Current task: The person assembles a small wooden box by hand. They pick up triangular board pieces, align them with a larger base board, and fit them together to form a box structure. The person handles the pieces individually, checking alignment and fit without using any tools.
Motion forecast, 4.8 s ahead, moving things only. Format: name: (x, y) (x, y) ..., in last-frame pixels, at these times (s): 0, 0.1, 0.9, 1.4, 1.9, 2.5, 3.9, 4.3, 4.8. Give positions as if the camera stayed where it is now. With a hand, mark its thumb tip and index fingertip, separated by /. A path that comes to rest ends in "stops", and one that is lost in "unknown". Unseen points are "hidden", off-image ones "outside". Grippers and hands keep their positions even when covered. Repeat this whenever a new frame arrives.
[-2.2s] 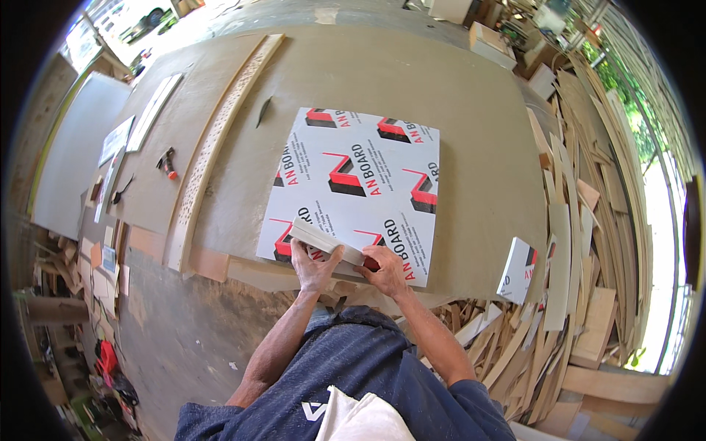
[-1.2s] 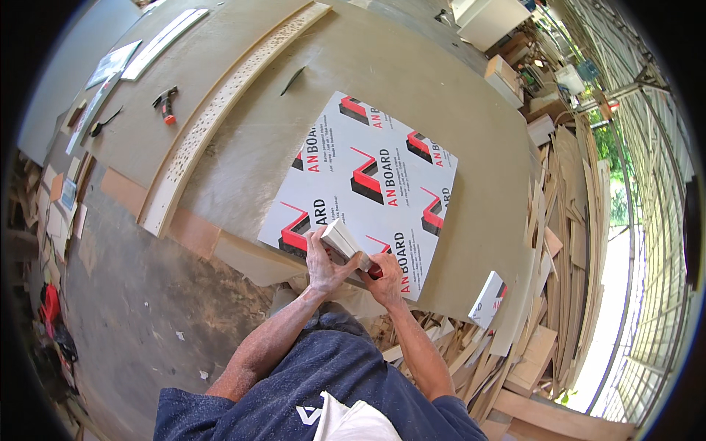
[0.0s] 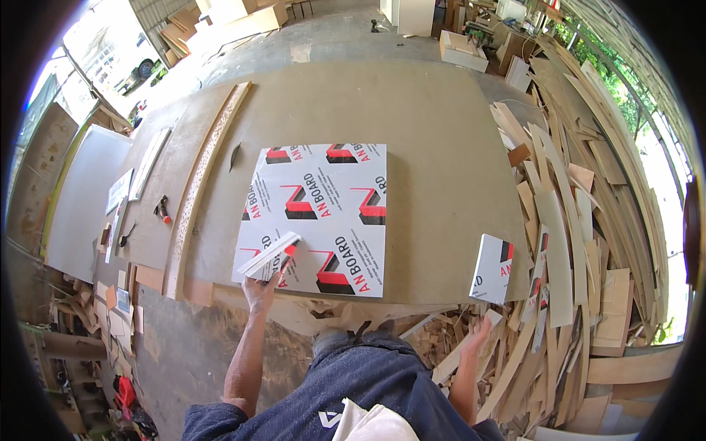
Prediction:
white triangular board piece: (265, 256) (269, 255) (268, 260) (264, 260) (221, 262) stops
white triangular board piece: (275, 261) (278, 261) (280, 264) (284, 260) (383, 280) (391, 279) (384, 271) (376, 268) (360, 272)
left hand: (278, 274)/(264, 261) (285, 272)/(269, 262) (281, 293)/(266, 252) (282, 287)/(271, 249) (235, 284)/(228, 251) (243, 280)/(239, 271) (376, 312)/(380, 265) (381, 299)/(384, 273) (368, 292)/(363, 262)
right hand: (487, 316)/(484, 314) (490, 304)/(487, 300) (402, 308)/(404, 300) (285, 286)/(281, 246) (369, 290)/(386, 263) (386, 293)/(393, 265) (388, 247)/(387, 241) (385, 247)/(382, 245) (379, 251)/(380, 249)

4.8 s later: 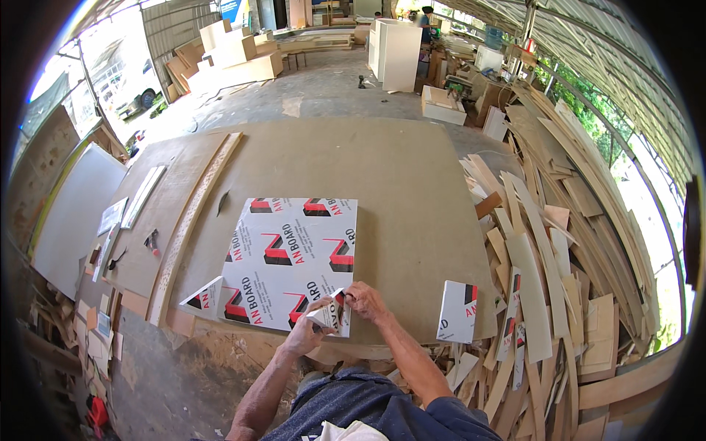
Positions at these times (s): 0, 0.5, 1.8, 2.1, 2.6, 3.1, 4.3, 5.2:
white triangular board piece: (205, 299) (205, 299) (205, 299) (205, 299) (205, 299) (205, 299) (209, 291) (236, 303)
white triangular board piece: (328, 314) (327, 306) (311, 289) (334, 305) (335, 311) (338, 314) stops
left hand: (334, 332)/(329, 304) (334, 322)/(329, 297) (311, 306)/(308, 279) (334, 329)/(334, 299) (345, 336)/(342, 306) (327, 341)/(316, 308) (222, 304)/(218, 288) (237, 329)/(241, 298)
right hand: (346, 297)/(347, 295) (354, 298)/(352, 301) (534, 371)/(536, 376) (442, 349)/(442, 348) (342, 338)/(352, 308) (343, 328)/(346, 318) (260, 338)/(267, 330) (247, 322)/(247, 321)

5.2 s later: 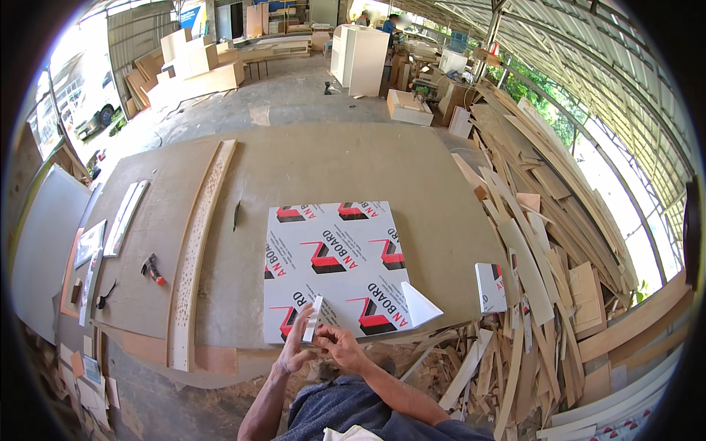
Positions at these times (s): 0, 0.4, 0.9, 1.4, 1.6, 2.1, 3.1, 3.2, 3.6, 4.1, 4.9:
white triangular board piece: (312, 321) (310, 321) (311, 324) (272, 319) (214, 307) (273, 338) (255, 315) (257, 312) (267, 316) (268, 316) (260, 321)
left hand: (319, 349)/(312, 315) (318, 333)/(314, 325) (292, 299)/(303, 307) (222, 270)/(237, 283) (148, 267)/(172, 275) (193, 331)/(220, 323) (236, 321)/(243, 315) (241, 317)/(247, 312) (259, 319)/(256, 313) (273, 335)/(264, 328) (270, 335)/(264, 333)
right hand: (316, 340)/(314, 339) (318, 329)/(315, 333) (325, 319)/(326, 319) (353, 356)/(358, 355) (449, 373)/(450, 372) (544, 366)/(552, 362) (405, 320)/(413, 315) (407, 319)/(413, 316) (411, 321)/(418, 315) (414, 323)/(421, 317) (414, 323)/(422, 319)

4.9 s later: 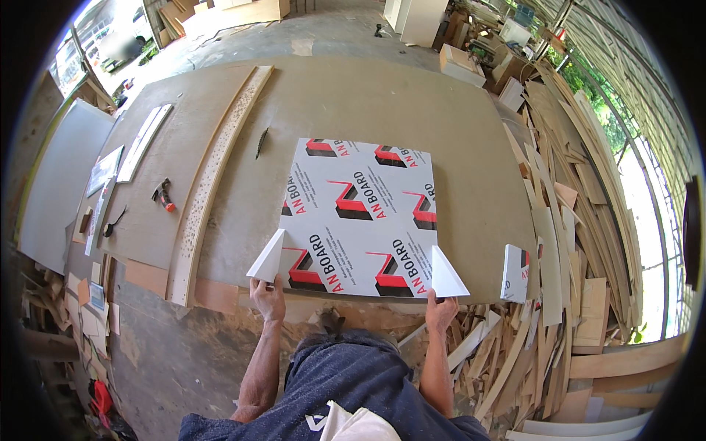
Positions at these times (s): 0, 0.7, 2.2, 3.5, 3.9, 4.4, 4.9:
white triangular board piece: (269, 259) (271, 263) (302, 276) stops
white triangular board piece: (446, 277) (446, 278) (411, 281) stops
left hand: (278, 275)/(272, 272) (280, 281)/(272, 274) (295, 295)/(271, 263) (289, 283)/(278, 278) (296, 284)/(281, 278) (297, 285)/(286, 282) (293, 284)/(280, 281)
right hand: (432, 291)/(441, 288) (431, 292)/(442, 286) (420, 300)/(441, 283) (425, 289)/(440, 291) (426, 287)/(441, 286) (426, 287)/(440, 292) (420, 287)/(435, 293)

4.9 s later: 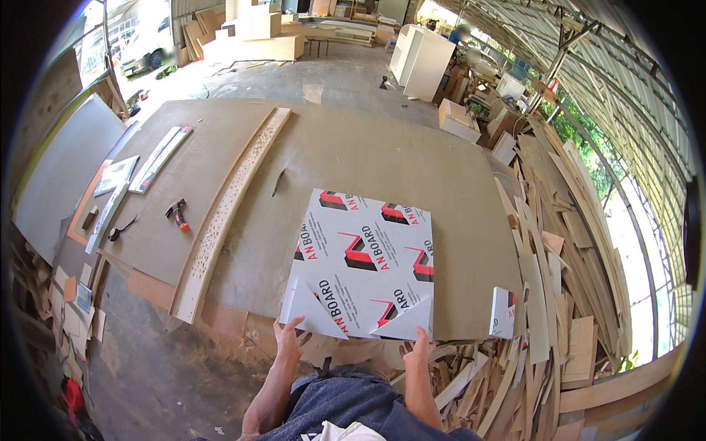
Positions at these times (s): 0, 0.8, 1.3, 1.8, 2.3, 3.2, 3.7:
white triangular board piece: (310, 313) (307, 321) (303, 317) (301, 312) (305, 317) (302, 318) (310, 334)
white triangular board piece: (409, 323) (414, 332) (411, 334) (411, 332) (411, 335) (407, 337) (426, 333)
left hand: (301, 318)/(287, 315) (297, 329)/(297, 325) (296, 314)/(296, 313) (287, 307)/(290, 306) (290, 314)/(294, 313) (287, 318)/(287, 313) (273, 340)/(289, 335)
right hand: (417, 326)/(429, 333) (422, 339)/(422, 333) (398, 353)/(410, 337) (392, 324)/(406, 315) (401, 346)/(420, 336) (411, 330)/(413, 325) (425, 328)/(423, 327)

